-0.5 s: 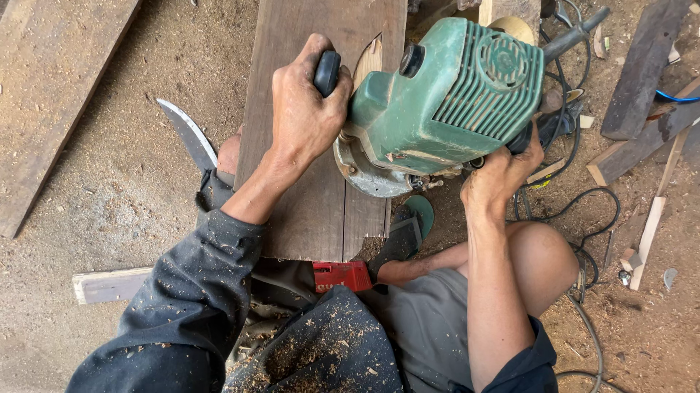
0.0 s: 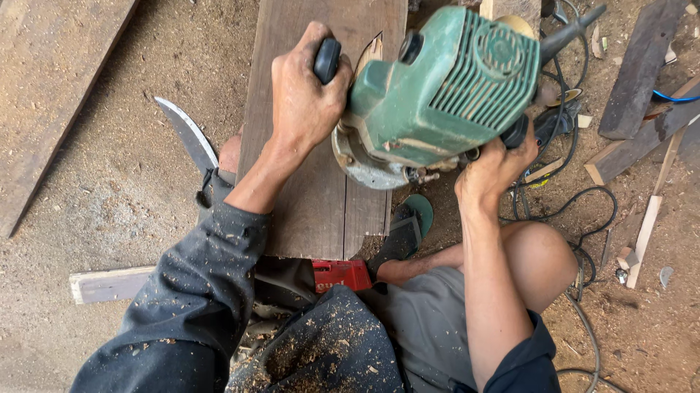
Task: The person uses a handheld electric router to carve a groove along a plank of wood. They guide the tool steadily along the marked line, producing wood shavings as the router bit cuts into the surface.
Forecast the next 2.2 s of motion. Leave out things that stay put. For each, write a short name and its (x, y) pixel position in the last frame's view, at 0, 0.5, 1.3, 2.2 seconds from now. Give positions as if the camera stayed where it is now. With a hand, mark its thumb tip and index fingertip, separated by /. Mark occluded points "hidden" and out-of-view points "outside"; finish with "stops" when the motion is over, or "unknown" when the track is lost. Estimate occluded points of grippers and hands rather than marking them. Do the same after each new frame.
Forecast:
green electric router: (440, 94) (434, 88) (426, 86) (430, 95)
left hand: (342, 52)/(333, 52) (338, 49)/(332, 34) (333, 42)/(320, 52) (329, 60)/(318, 52)
right hand: (491, 123)/(492, 111) (493, 117)/(494, 117) (494, 107)/(496, 107) (490, 124)/(487, 118)

